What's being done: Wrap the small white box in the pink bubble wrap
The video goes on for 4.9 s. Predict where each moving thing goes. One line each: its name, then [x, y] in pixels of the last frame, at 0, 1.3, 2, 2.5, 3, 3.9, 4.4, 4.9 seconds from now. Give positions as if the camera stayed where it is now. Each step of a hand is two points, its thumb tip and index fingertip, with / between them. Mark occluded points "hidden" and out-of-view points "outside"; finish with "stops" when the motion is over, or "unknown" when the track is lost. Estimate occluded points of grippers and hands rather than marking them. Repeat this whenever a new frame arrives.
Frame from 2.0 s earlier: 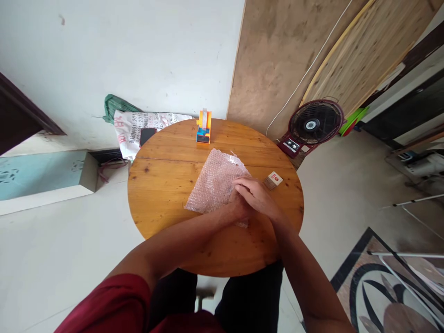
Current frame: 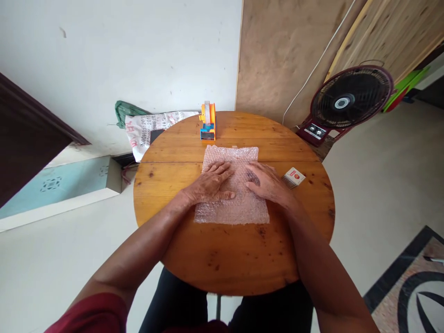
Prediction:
small white box with red logo: [294, 178] [294, 178] [294, 178] [294, 178] [294, 178] [290, 178] [282, 163] [225, 186]
pink bubble wrap sheet: [231, 185] [230, 188] [229, 189] [229, 186] [230, 187] [224, 185] [224, 184] [219, 184]
left hand: [234, 196]/[233, 170] [222, 199]/[231, 177] [225, 192]/[231, 175] [231, 191]/[238, 181] [238, 212]/[248, 188] [233, 210]/[247, 188] [235, 211]/[248, 187] [235, 204]/[243, 192]
right hand: [248, 182]/[243, 167] [249, 198]/[248, 171] [251, 195]/[251, 173] [253, 184]/[252, 172] [253, 184]/[252, 175] [285, 181]/[288, 163] [281, 167]/[285, 148] [225, 191]/[223, 170]

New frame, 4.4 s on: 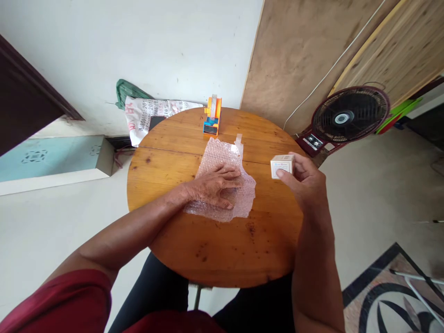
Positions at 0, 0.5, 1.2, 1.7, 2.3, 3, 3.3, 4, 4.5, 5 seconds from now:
small white box with red logo: [282, 166] [225, 181] [245, 174] [233, 178] stops
left hand: [230, 208]/[244, 186] [230, 201]/[239, 190] [225, 192]/[240, 186] [220, 179]/[238, 166] [224, 178]/[236, 168] [229, 172]/[233, 166] [226, 176]/[233, 167] [220, 170]/[227, 165] [216, 172]/[225, 162] [214, 171]/[224, 160]
right hand: [280, 170]/[286, 152] [225, 186]/[225, 165] [246, 173]/[248, 163] [233, 187]/[236, 161] [236, 187]/[232, 167] [235, 188]/[235, 166] [236, 190]/[237, 165] [254, 169]/[256, 157] [250, 166]/[247, 159] [250, 167]/[251, 166]

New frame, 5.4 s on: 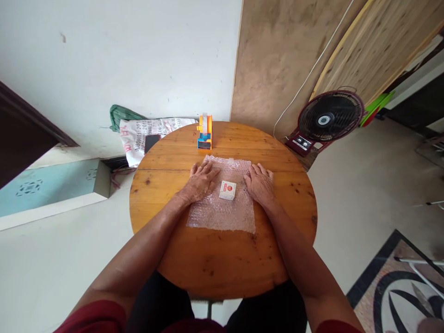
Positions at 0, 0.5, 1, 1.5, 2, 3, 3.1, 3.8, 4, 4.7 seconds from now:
pink bubble wrap sheet: [225, 193] [224, 193] [223, 193] [223, 193] [223, 193] [227, 193] [227, 193] [226, 193] [229, 185] [232, 180]
left hand: [212, 183]/[218, 171] [216, 191]/[230, 175] [221, 197]/[234, 184] [220, 197]/[233, 182] [220, 198]/[234, 182] [216, 226]/[222, 220] [218, 221]/[222, 220] [220, 223]/[221, 224] [222, 205]/[224, 205] [227, 186]/[224, 187]

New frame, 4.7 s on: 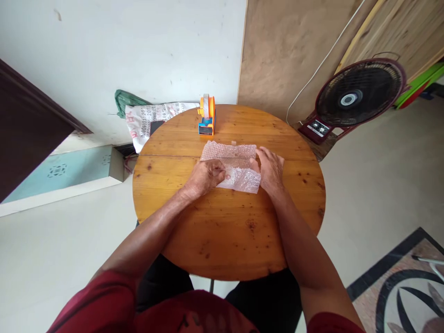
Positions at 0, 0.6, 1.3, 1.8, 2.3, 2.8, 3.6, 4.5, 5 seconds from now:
pink bubble wrap sheet: [233, 167] [230, 167] [227, 170] [229, 174] [226, 172] [226, 172] [223, 170] [222, 170] [227, 170]
left hand: [226, 173]/[223, 175] [224, 173]/[224, 176] [224, 172]/[224, 177] [225, 178]/[224, 182] [224, 175]/[223, 180] [225, 176]/[226, 172] [209, 174]/[213, 168] [219, 180]/[213, 181] [223, 182]/[220, 181]
right hand: [253, 159]/[253, 151] [242, 168]/[233, 168] [235, 174]/[237, 177] [235, 180]/[238, 182] [236, 176]/[238, 179] [238, 175]/[232, 171] [226, 188]/[226, 184] stops

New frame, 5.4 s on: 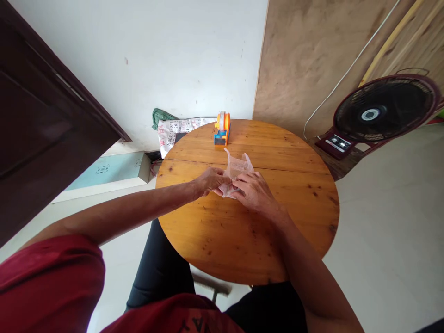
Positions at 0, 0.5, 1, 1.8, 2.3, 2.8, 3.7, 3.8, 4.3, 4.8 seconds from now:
left hand: [232, 183]/[230, 182] [231, 187]/[235, 189] [233, 191]/[235, 190] [234, 189]/[238, 188] [234, 190]/[239, 189] [235, 191]/[239, 191] stops
right hand: [233, 190]/[233, 187] [231, 192]/[235, 188] [237, 197]/[239, 185] [248, 181]/[247, 173] [245, 187]/[249, 188] [247, 186]/[253, 186] [240, 188]/[249, 175] [237, 192]/[246, 178] [243, 194]/[249, 183] [241, 189]/[242, 191]

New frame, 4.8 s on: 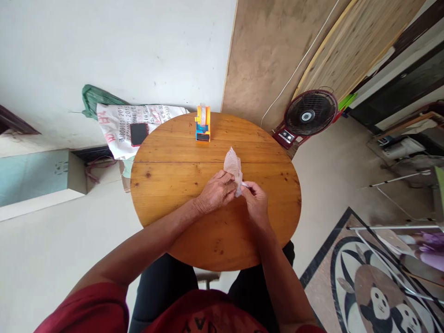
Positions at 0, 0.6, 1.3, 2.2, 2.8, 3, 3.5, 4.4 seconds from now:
left hand: [234, 190]/[237, 191] [229, 185]/[232, 181] [235, 185]/[229, 185] [234, 184]/[233, 184] stops
right hand: [242, 187]/[240, 188] [238, 196]/[228, 190] [240, 208]/[231, 194] [246, 171]/[246, 176] [249, 167]/[248, 174] [250, 165]/[247, 172] [252, 163]/[241, 154] [240, 163]/[235, 166]

